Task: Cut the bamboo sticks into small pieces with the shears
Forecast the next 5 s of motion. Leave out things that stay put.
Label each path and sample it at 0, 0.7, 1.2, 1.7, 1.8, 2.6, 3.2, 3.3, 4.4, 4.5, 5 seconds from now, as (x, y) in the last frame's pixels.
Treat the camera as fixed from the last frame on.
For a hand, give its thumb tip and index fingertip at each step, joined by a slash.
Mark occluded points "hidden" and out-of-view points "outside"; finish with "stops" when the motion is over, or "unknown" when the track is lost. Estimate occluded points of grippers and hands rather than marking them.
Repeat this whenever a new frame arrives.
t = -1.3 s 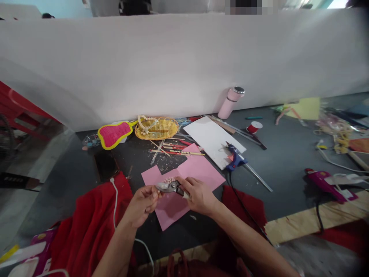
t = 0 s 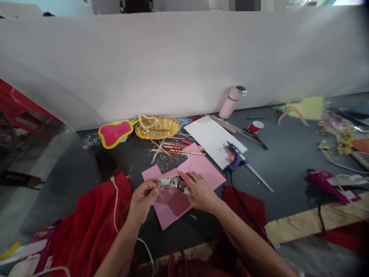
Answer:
left hand: (160, 188)/(159, 190) (160, 188)/(159, 189) (160, 189)/(158, 192) (161, 191)/(157, 195) (160, 190)/(157, 195) (160, 190)/(158, 196) (160, 188)/(158, 196) (161, 190)/(159, 197) stops
right hand: (187, 192)/(178, 171) (185, 192)/(177, 174) (187, 190)/(177, 174) (187, 193)/(176, 176) (187, 190)/(177, 177) (189, 192)/(177, 174) (188, 192)/(178, 177) stops

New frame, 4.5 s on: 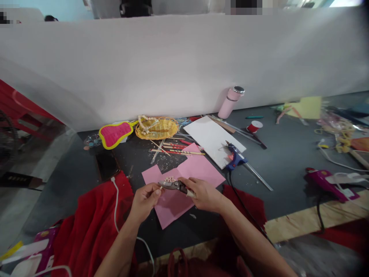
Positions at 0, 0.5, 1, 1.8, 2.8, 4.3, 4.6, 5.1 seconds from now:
red-handled pruning shears: (177, 186) (176, 186) (177, 184) (192, 167) hidden (198, 168) stops
short bamboo stick: (160, 189) (159, 190) (160, 186) (152, 179) (160, 183) (158, 180) (161, 185) (169, 188)
left hand: (161, 189)/(158, 197) (160, 190)/(157, 198) (162, 188)/(162, 192) (155, 181)/(156, 183) (161, 187)/(162, 184) (157, 184)/(159, 182) (160, 186)/(163, 183) (168, 190)/(171, 189)
right hand: (189, 193)/(178, 180) (187, 194)/(177, 177) (189, 191)/(179, 177) (194, 177)/(195, 163) (184, 155)/(182, 155) (175, 177)/(173, 177) (175, 184)/(172, 183) (174, 188)/(172, 189)

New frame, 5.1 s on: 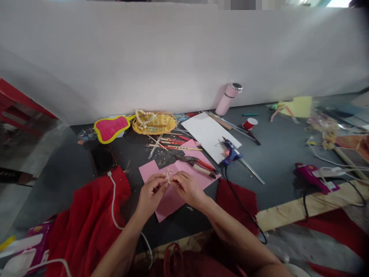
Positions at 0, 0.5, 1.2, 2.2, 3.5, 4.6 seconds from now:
right hand: (172, 181)/(170, 183) (172, 182)/(170, 184) (171, 183)/(169, 185) (171, 184)/(170, 187) (171, 185)/(169, 187) (196, 170)/(198, 166)

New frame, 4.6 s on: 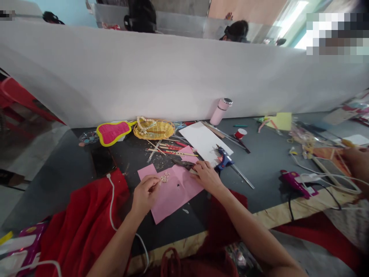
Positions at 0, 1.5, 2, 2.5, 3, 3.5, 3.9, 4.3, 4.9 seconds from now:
red-handled pruning shears: (190, 166) (167, 177) (167, 178) (168, 180) (170, 178) stops
short bamboo stick: (160, 182) (151, 178) (152, 181) (154, 184) (157, 181) stops
right hand: (192, 174)/(194, 170) (181, 187)/(172, 180) (183, 189)/(173, 183) (180, 185)/(171, 172) (180, 181)/(173, 169) stops

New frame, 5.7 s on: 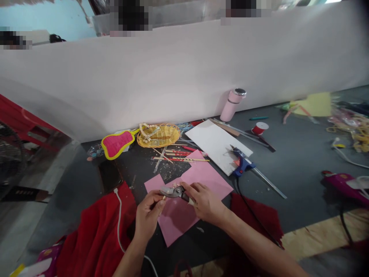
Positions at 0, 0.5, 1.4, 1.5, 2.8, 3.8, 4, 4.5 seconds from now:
red-handled pruning shears: (178, 192) (179, 195) (179, 193) (179, 195) (179, 194) (181, 188) (193, 176) (200, 169)
short bamboo stick: (164, 199) (163, 204) (164, 200) (164, 203) (164, 200) (154, 191) (153, 189) (157, 190)
left hand: (164, 200)/(166, 204) (165, 205)/(162, 210) (165, 201)/(162, 206) (165, 203)/(161, 208) (165, 202)/(160, 210) (155, 193)/(156, 197) (154, 193)/(155, 194) (159, 193)/(159, 191)
right hand: (191, 200)/(180, 183) (191, 199)/(179, 183) (192, 197)/(182, 181) (192, 199)/(181, 183) (190, 197)/(180, 183) (190, 195)/(184, 181) (195, 184)/(196, 171) (202, 176)/(204, 164)

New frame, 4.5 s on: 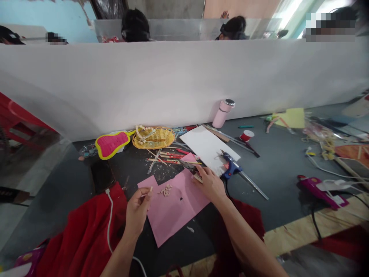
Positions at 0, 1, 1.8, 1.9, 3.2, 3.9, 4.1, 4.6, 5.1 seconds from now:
red-handled pruning shears: (193, 170) (199, 177) stops
short bamboo stick: (150, 189) (150, 191) (165, 197) (164, 197) (164, 201) stops
left hand: (153, 192)/(153, 190) (151, 193)/(152, 193) (162, 199)/(165, 197) (162, 200)/(165, 198) (162, 202)/(165, 203) stops
right hand: (194, 178)/(196, 166) (172, 167)/(169, 167) (169, 195)/(167, 194) (169, 196)/(168, 194) (166, 200)/(166, 201) stops

